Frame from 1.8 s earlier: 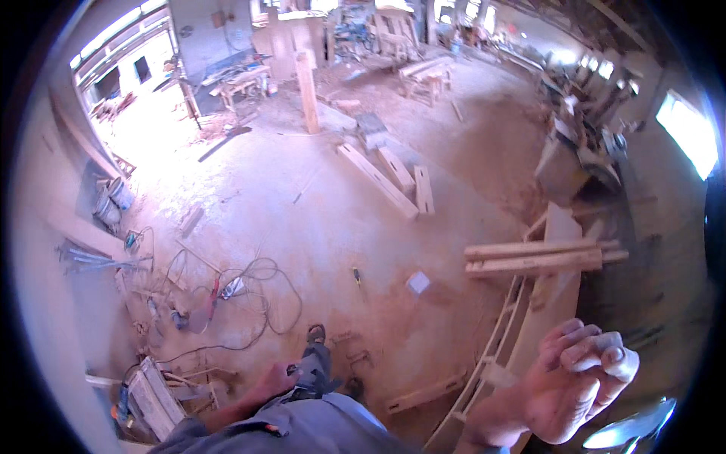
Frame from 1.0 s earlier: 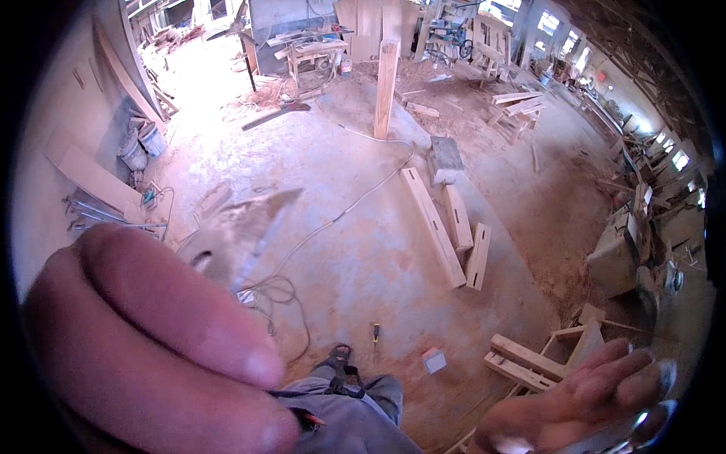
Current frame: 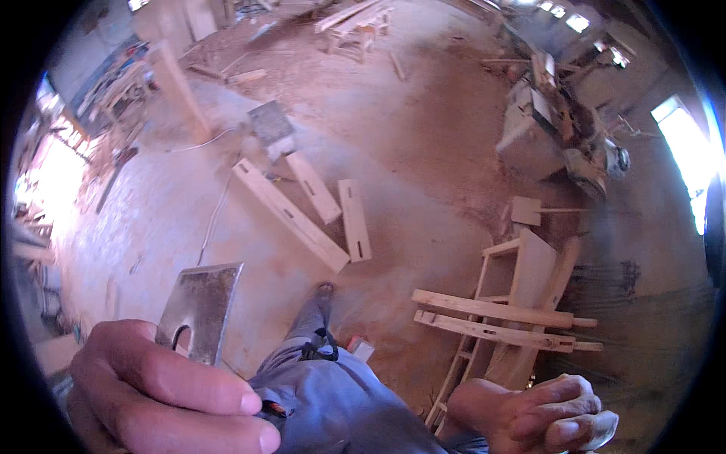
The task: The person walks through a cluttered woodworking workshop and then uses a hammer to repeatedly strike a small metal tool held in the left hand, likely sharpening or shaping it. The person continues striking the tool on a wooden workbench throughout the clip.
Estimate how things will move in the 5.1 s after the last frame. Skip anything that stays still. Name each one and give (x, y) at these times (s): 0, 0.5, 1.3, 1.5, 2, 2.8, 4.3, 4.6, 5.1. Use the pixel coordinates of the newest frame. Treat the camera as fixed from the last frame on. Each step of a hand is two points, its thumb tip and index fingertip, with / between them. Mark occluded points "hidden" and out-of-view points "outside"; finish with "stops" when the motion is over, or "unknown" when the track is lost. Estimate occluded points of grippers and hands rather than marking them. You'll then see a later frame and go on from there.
flat steel plane blade: (193, 329) (442, 37) (582, 54) (541, 63) (443, 116) (440, 121) (493, 68) (500, 72) (506, 79)
left hand: outside (471, 32)/(454, 57) (600, 67)/(602, 65) (545, 73)/(547, 67) (448, 113)/(447, 115) (444, 122)/(440, 122) (494, 71)/(493, 70) (502, 74)/(499, 74) (508, 79)/(504, 80)
right hand: (543, 443)/(576, 407) (627, 223)/(645, 179) (635, 130)/(644, 123) (598, 152)/(601, 150) (510, 136)/(508, 135) (529, 112)/(528, 111) (534, 106)/(538, 104) stops

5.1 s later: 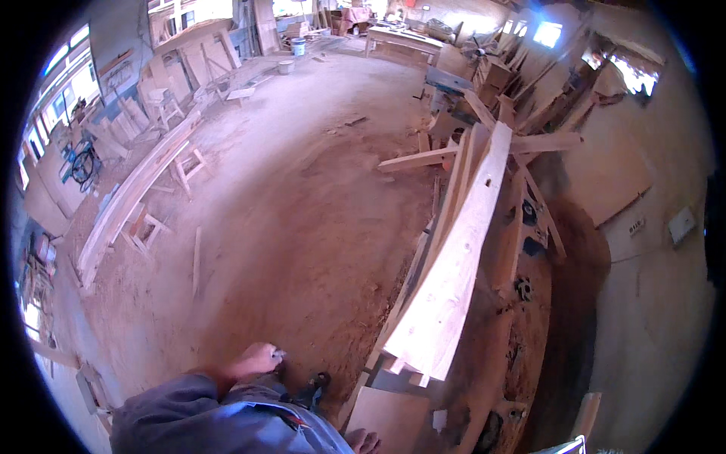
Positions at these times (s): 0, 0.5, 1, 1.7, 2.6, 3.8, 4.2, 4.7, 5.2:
flat steel plane blade: (278, 355) (215, 342) (237, 234) (247, 171) (302, 102) (339, 106) (336, 108) (344, 111) (341, 122)
wooden-handled hatchet hammer: (354, 121) (354, 121) (354, 121) (354, 121) (354, 121) (359, 121) (358, 130) (360, 104) (339, 112)
left hand: (280, 359)/(273, 358) (213, 346)/(212, 342) (241, 237)/(237, 239) (252, 172)/(249, 175) (304, 101)/(302, 104) (340, 108)/(336, 109) (338, 109)/(333, 111) (345, 110)/(342, 113) (340, 117)/(341, 123)
right hand: (355, 428)/(370, 420) (341, 372)/(353, 362) (367, 305)/(372, 307) (389, 144)/(391, 147) (386, 131)/(387, 134) (360, 128)/(358, 128) (359, 135)/(360, 135) (354, 118)/(354, 120) (328, 107)/(327, 109)

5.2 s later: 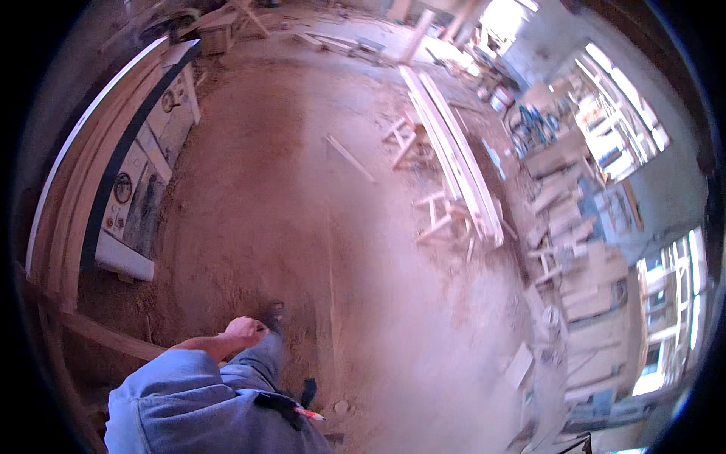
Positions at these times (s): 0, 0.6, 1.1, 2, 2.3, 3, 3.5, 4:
flat steel plane blade: (261, 328) (231, 188) (168, 215) (228, 64) (222, 76) (252, 16) (254, 21) (270, 2)
wooden-handled hatchet hammer: (316, 395) (313, 276) (313, 174) (313, 77) (314, 60) (317, 22) (320, 6) outside
left hand: (268, 336)/(265, 335) (235, 186)/(235, 192) (172, 212)/(167, 221) (231, 63)/(227, 66) (225, 74)/(221, 79) (255, 16)/(252, 18) (257, 21)/(253, 23) (273, 2)/(270, 4)
right hand: (332, 381)/(334, 379) (300, 265)/(303, 267) (308, 191)/(313, 194) (294, 88)/(295, 89) (310, 65)/(310, 65) (301, 37)/(302, 37) (316, 10)/(317, 10) (323, 1)/(323, 1)

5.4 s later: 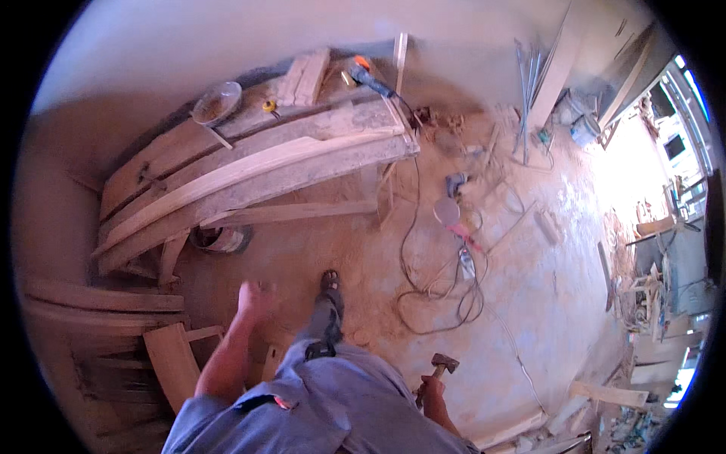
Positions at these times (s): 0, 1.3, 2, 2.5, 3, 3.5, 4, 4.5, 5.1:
flat steel plane blade: (263, 288) (342, 144) (416, 130) (417, 147) (415, 147) (419, 147) (417, 147) (418, 148) (412, 123)
wooden-handled hatchet hammer: (434, 378) (374, 287) (359, 253) (406, 197) (435, 161) (447, 157) (438, 160) (443, 161) (426, 185)
left hand: (273, 287)/(262, 291) (344, 150)/(339, 149) (431, 132)/(422, 136) (431, 151)/(422, 153) (427, 152)/(420, 153) (426, 153)/(420, 153) (426, 152)/(420, 154) (426, 153)/(420, 155) (427, 126)/(419, 130)
right hand: (423, 375)/(423, 380) (378, 277)/(375, 281) (364, 246)/(360, 252) (396, 190)/(400, 198) (434, 163)/(442, 166) (441, 159)/(445, 162) (438, 163)/(443, 165) (437, 165)/(442, 168) (415, 183)/(420, 190)

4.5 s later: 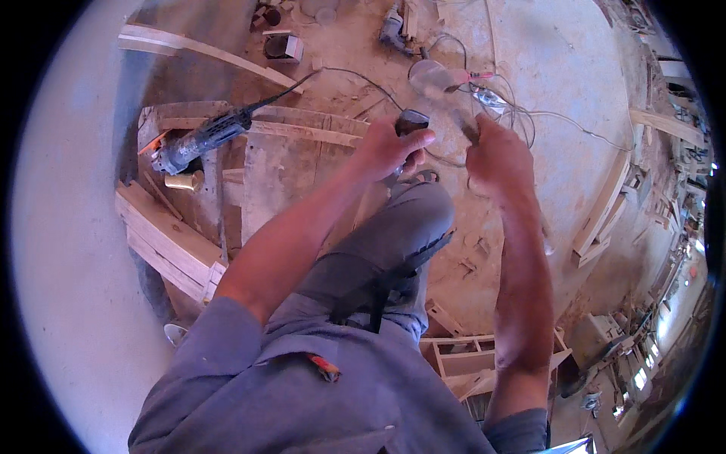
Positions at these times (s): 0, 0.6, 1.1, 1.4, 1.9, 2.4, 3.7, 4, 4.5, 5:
flat steel plane blade: (408, 134) (360, 119) (417, 129) (422, 147) (413, 131) (412, 133) (387, 129) (391, 131) (397, 131) (399, 127)
wooden-handled hatchet hammer: (471, 127) (478, 181) (486, 165) (474, 159) (476, 133) (475, 139) (486, 133) (453, 122) (460, 110) (461, 107)
left hand: (432, 136)/(423, 142) (391, 99)/(381, 113) (439, 136)/(433, 139) (444, 148)/(438, 147) (434, 135)/(427, 142) (433, 137)/(428, 140) (419, 135)/(405, 139) (420, 138)/(407, 142) (427, 137)/(412, 142) (426, 139)/(414, 143)
right hand: (477, 152)/(479, 138) (465, 198)/(478, 198) (475, 180)/(487, 170) (480, 177)/(486, 165) (482, 157)/(478, 142) (482, 156)/(478, 143) (478, 155)/(490, 144) (470, 131)/(474, 121) (467, 128)/(467, 120) (469, 124)/(468, 116)

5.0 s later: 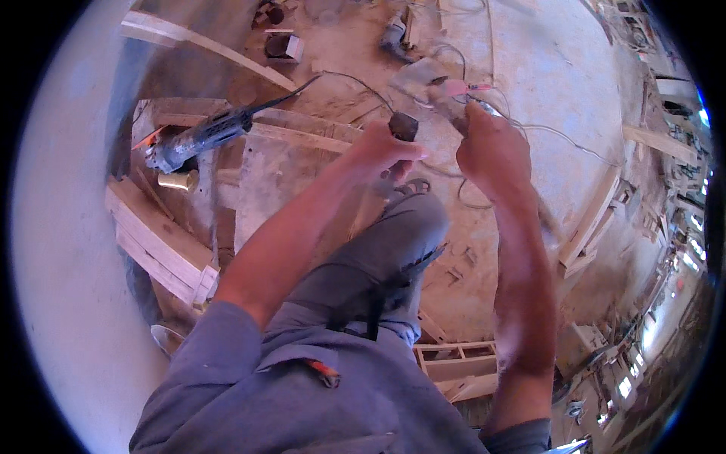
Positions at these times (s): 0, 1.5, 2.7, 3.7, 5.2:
flat steel plane blade: (399, 138) (387, 164) (347, 150) (383, 164) (355, 134)
wooden-handled hatchet hammer: (463, 123) (443, 266) (431, 271) (449, 270) (451, 253)
left hand: (426, 152)/(413, 155) (410, 177)/(399, 177) (372, 136)/(370, 146) (412, 181)/(397, 183) (372, 110)/(368, 126)
right hand: (470, 141)/(469, 132) (416, 275)/(425, 271) (407, 281)/(421, 271) (424, 281)/(435, 277) (428, 266)/(443, 252)

